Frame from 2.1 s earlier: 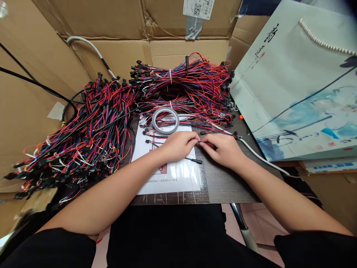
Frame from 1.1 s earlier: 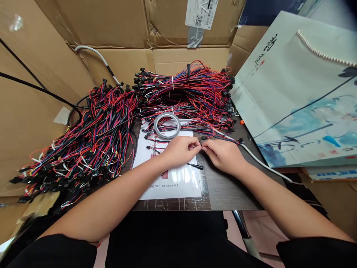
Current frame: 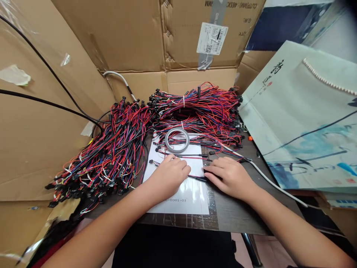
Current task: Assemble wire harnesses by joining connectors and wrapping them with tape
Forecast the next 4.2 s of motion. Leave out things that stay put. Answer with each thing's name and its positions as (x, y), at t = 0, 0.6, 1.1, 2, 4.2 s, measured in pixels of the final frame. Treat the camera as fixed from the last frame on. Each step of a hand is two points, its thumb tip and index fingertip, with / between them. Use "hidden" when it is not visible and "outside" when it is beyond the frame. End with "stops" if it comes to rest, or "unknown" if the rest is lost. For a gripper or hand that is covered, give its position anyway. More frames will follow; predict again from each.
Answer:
black tape roll: (177, 140) (177, 140) (178, 140) (162, 123) (179, 144)
red and black wire harness: (181, 173) (98, 121) hidden hidden hidden
red, blue and black wire harness: hidden hidden hidden (196, 136) (268, 125)
left hand: (187, 175)/(185, 175) (105, 126)/(105, 122) (167, 154)/(175, 149) (157, 135)/(158, 131) (180, 160)/(180, 147)
right hand: (209, 174)/(205, 170) (212, 164)/(206, 154) (208, 162)/(204, 154) (205, 136)/(201, 136) (350, 35)/(297, 71)

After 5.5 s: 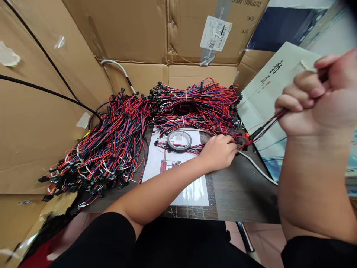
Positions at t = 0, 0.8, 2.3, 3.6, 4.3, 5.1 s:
red, blue and black wire harness: (271, 123) (276, 134) (241, 153) (242, 146) (245, 147) (228, 153)
left hand: (239, 150)/(235, 150) (237, 157)/(237, 156) (236, 157)/(232, 159) (243, 163)/(236, 164) (228, 139)/(228, 116) (228, 149)/(220, 144)
right hand: outside/(325, 68) outside/(338, 75) (252, 161)/(243, 152) (256, 149)/(243, 144) (262, 156)/(255, 160) (235, 167)/(234, 170)

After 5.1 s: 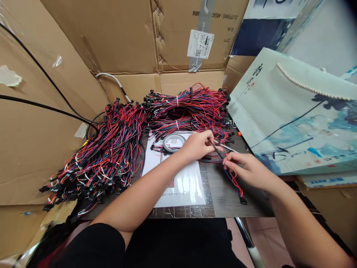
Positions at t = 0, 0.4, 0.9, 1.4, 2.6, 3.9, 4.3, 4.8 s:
red, blue and black wire harness: (220, 153) (213, 159) (184, 165) (170, 180) (183, 163) (190, 172) (190, 171) (186, 171)
left hand: (219, 149)/(212, 144) (226, 148)/(211, 150) (191, 172)/(190, 136) (175, 180)/(165, 160) (145, 171)/(149, 167) (177, 167)/(176, 172) (178, 168)/(179, 168) (173, 163)/(174, 167)
right hand: (226, 164)/(227, 168) (220, 143)/(215, 137) (220, 158)/(218, 156) (195, 150)/(190, 145) (214, 157)/(212, 156) (209, 168)/(204, 167) (209, 165)/(203, 164) (202, 176)/(195, 170)

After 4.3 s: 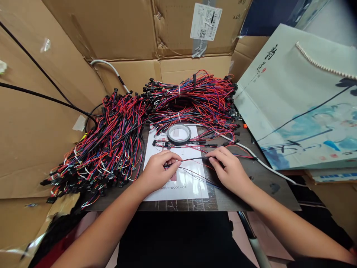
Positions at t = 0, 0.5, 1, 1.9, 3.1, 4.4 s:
black tape roll: (179, 134) (179, 134) (179, 134) (179, 134) (200, 122) (230, 130)
red, blue and black wire harness: hidden hidden hidden hidden (192, 140) (188, 133)
left hand: (179, 162)/(181, 161) (174, 157)/(175, 160) (170, 161)/(176, 158) (174, 157)/(169, 162) (176, 137)/(184, 127) (168, 134)/(168, 133)
right hand: (213, 159)/(206, 158) (205, 170)/(198, 164) (208, 165)/(205, 168) (227, 163)/(225, 158) (205, 136)/(204, 137) (225, 139)/(226, 135)

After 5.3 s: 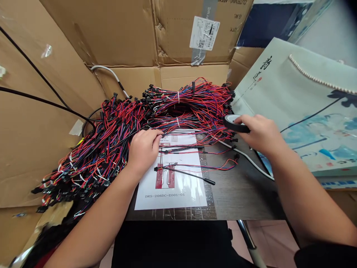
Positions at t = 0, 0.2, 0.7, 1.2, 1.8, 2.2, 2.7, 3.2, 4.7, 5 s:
black tape roll: (237, 124) (230, 119) (229, 131) (231, 132) (241, 131) (256, 138) (263, 164) hidden (202, 160) (197, 154)
left hand: (160, 137)/(163, 135) (156, 135)/(159, 133) (162, 141)/(163, 141) (167, 144)/(165, 141) (173, 156)/(169, 155) (169, 151)/(168, 150) (166, 146)/(167, 144) (172, 155)/(171, 154) (190, 168)/(196, 158) (185, 164)/(188, 151)
right hand: (239, 129)/(234, 125) (233, 127)/(225, 125) (226, 137)/(225, 136) (223, 140)/(228, 138) (241, 134)/(246, 134) (256, 132)/(263, 119) (243, 145)/(239, 141) (237, 144)/(234, 141) (208, 170)/(202, 151) (204, 159)/(202, 151)

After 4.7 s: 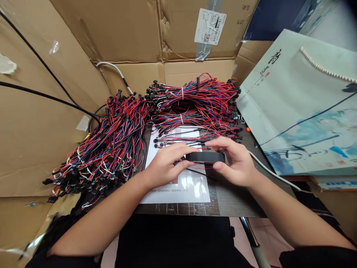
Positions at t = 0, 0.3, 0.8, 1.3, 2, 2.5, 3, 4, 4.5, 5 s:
black tape roll: (205, 156) (200, 151) (194, 153) (189, 152) (189, 144) (190, 144) (190, 145) (186, 142) (186, 147) (183, 148)
left hand: (194, 164)/(200, 153) (189, 159)/(192, 146) (195, 168)/(193, 161) (197, 166)/(194, 158) (196, 161)/(195, 153) (195, 161)/(196, 153) (195, 161)/(196, 155) (192, 159)/(194, 152) (193, 158)/(185, 160) (189, 154)/(190, 146)
right hand: (212, 165)/(206, 146) (208, 155)/(206, 147) (208, 154)/(204, 136) (204, 157)/(199, 149) (203, 150)/(203, 150) (204, 150)/(207, 152) (204, 159)/(206, 159) (203, 151)/(201, 151) (200, 157)/(199, 158) (197, 159)/(196, 160)

